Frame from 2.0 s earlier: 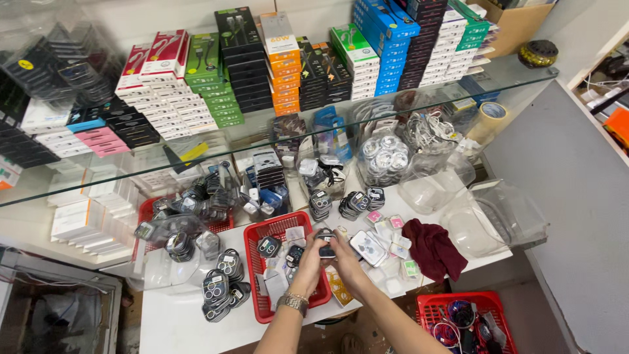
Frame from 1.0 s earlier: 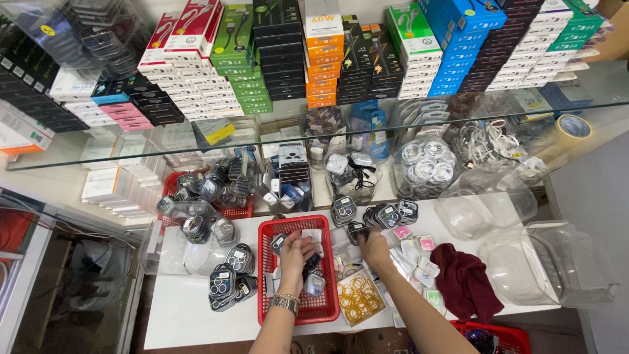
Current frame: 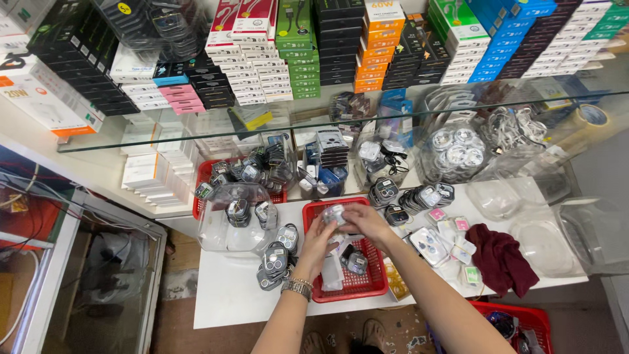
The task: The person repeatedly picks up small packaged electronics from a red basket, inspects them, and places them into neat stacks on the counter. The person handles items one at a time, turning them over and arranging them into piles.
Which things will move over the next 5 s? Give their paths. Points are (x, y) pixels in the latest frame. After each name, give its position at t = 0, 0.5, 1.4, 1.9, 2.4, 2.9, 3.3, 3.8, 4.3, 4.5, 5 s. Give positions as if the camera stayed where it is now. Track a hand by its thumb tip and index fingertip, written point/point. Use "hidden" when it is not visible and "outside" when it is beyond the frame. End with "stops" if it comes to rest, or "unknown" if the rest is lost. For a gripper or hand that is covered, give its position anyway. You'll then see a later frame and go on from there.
bunch of grey lens protector cases: (332, 215) (318, 232) (300, 233) (297, 234) (326, 223) (323, 228) (322, 235) (331, 230) (332, 236) (336, 236) (363, 232)
left hand: (329, 224)/(325, 218) (314, 229)/(323, 227) (290, 224)/(299, 222) (296, 227)/(300, 223) (325, 231)/(321, 214) (330, 233)/(322, 213) (310, 222)/(317, 219) (325, 230)/(320, 216) (310, 224)/(324, 219) (320, 226)/(333, 222) (366, 230)/(351, 221)
right hand: (345, 214)/(341, 211) (349, 274)/(352, 250) (330, 231)/(339, 221) (324, 221)/(327, 212) (344, 219)/(341, 205) (366, 222)/(365, 206) (342, 244)/(338, 227) (353, 236)/(358, 220) (342, 236)/(343, 228) (339, 237)/(344, 227) (366, 242)/(371, 219)

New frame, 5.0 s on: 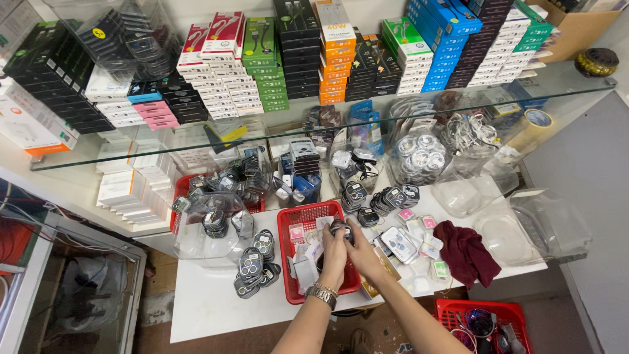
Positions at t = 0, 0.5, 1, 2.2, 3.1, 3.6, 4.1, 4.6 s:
bunch of grey lens protector cases: (340, 231) (333, 209) (328, 208) (358, 231) (330, 226) (349, 230) (355, 223) (354, 224)
left hand: (342, 228)/(329, 222) (335, 211)/(326, 196) (331, 208)/(320, 197) (357, 230)/(362, 220) (335, 226)/(328, 210) (343, 224)/(343, 215) (348, 211)/(354, 208) (349, 215)/(342, 208)
right hand: (342, 240)/(347, 219) (346, 199)/(336, 196) (358, 201)/(353, 197) (364, 228)/(362, 224) (346, 231)/(341, 238) (358, 222)/(354, 216) (379, 196)/(361, 201) (359, 225)/(354, 211)

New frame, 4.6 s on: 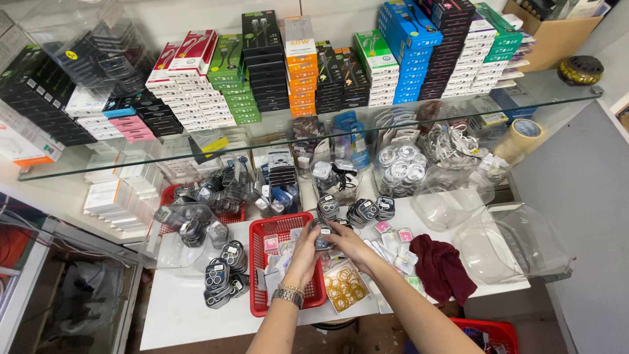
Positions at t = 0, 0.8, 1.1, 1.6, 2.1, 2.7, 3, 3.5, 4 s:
bunch of grey lens protector cases: (323, 236) (409, 220) (409, 220) hidden hidden (405, 212) stops
stack of clear rectangular lens protector packs: (374, 255) (374, 255) (374, 255) (374, 255) (374, 255) (374, 255) (374, 255) (373, 254) (374, 242)
left hand: (315, 227)/(313, 220) (354, 219)/(359, 217) (362, 226)/(368, 225) (345, 209)/(351, 206) (336, 212)/(343, 208) (346, 210)/(352, 208) (340, 214)/(346, 210) (350, 240)/(352, 245) (354, 237)/(353, 235)
right hand: (326, 237)/(325, 223) (413, 220)/(420, 218) (412, 217)/(420, 209) (382, 202)/(394, 188) (393, 198)/(395, 187) (392, 186)/(399, 189) (379, 203)/(395, 196) (372, 253)/(387, 246) (372, 242)/(382, 234)

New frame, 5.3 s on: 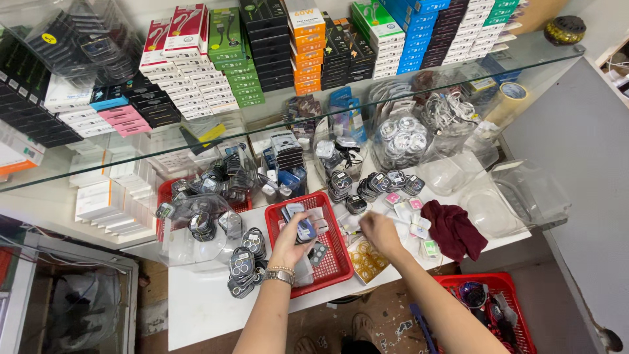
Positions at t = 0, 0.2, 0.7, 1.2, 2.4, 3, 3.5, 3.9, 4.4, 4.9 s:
stack of clear rectangular lens protector packs: (299, 223) (291, 224) (314, 234) (323, 231) (355, 221) (384, 220) (389, 221) stops
bundle of dark lens protector cases: (378, 183) (378, 183) (378, 183) (378, 183) (378, 183) (378, 183) (378, 183) (378, 183) (356, 208) (345, 200)
left hand: (306, 214)/(310, 214) (297, 217)/(301, 217) (320, 230)/(327, 230) (328, 227)/(338, 222) (357, 210)/(355, 213) (364, 208)/(364, 210) (362, 207)/(364, 209) (376, 198)/(376, 198) (354, 211)/(348, 195) (354, 207)/(353, 203)
right hand: (359, 224)/(362, 224) (365, 260)/(369, 256) (361, 261)/(366, 256) (359, 221)/(354, 224) (367, 222)/(357, 220) (385, 214)/(387, 214) (406, 191)/(398, 168) (394, 198)/(398, 175) (377, 193)/(384, 167) (356, 218)/(354, 184)

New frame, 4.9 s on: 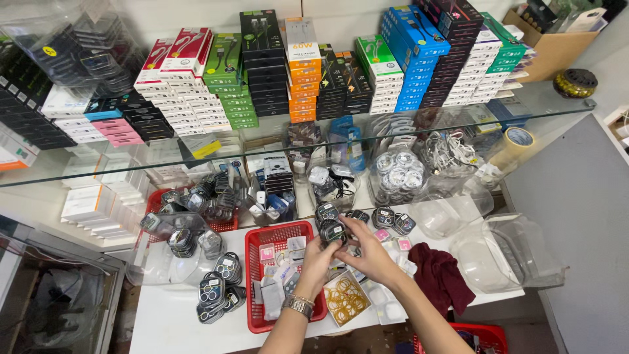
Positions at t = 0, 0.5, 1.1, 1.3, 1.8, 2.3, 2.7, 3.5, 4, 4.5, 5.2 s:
bundle of dark lens protector cases: (332, 232) (297, 253) (287, 264) (287, 260) (286, 266) (288, 252) (287, 251) (293, 254) (293, 248) (300, 245) (306, 257)
left hand: (340, 241)/(341, 236) (307, 265)/(308, 262) (294, 281)/(295, 276) (291, 276)/(288, 275) (292, 282)/(289, 278) (288, 260)/(295, 252) (282, 259)/(289, 253) (288, 250)/(295, 246) (290, 257)/(290, 243) (292, 253)/(297, 244) (295, 261)/(304, 252)
right hand: (339, 256)/(341, 219) (305, 271)/(309, 263) (293, 279)/(297, 272) (293, 281)/(298, 274) (300, 250)/(300, 243) (317, 242)/(314, 246) (312, 253)/(309, 252) (304, 254)/(309, 248) (297, 259)/(299, 236) (311, 244)/(307, 231) (331, 242)/(323, 220)

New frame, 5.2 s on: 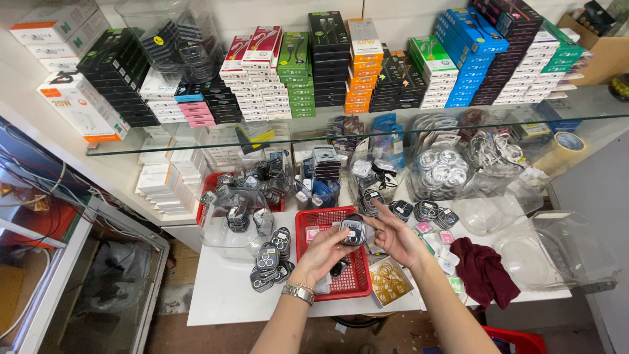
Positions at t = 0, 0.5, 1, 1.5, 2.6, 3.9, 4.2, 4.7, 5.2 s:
stack of clear rectangular lens protector packs: (418, 244) (418, 244) (418, 244) (418, 244) (418, 244) (418, 244) (418, 244) (415, 236) (500, 212)
bundle of dark lens protector cases: (353, 232) (350, 228) (363, 243) (356, 224) (443, 238) hidden (507, 246) (507, 246) hidden
left hand: (347, 230)/(354, 225) (352, 229)/(345, 211) (361, 226)/(362, 226) (361, 227)/(360, 229) (441, 237)/(437, 228) (455, 217)/(461, 218) (406, 228)/(407, 229) (405, 237)/(409, 240) (486, 207)/(488, 202)
right hand: (381, 216)/(372, 198) (368, 229)/(353, 217) (372, 225)/(364, 220) (367, 221)/(355, 225) (450, 240)/(443, 231) (511, 204)/(509, 216) (433, 228)/(429, 233) (419, 238)/(421, 232) (503, 215)/(504, 205)

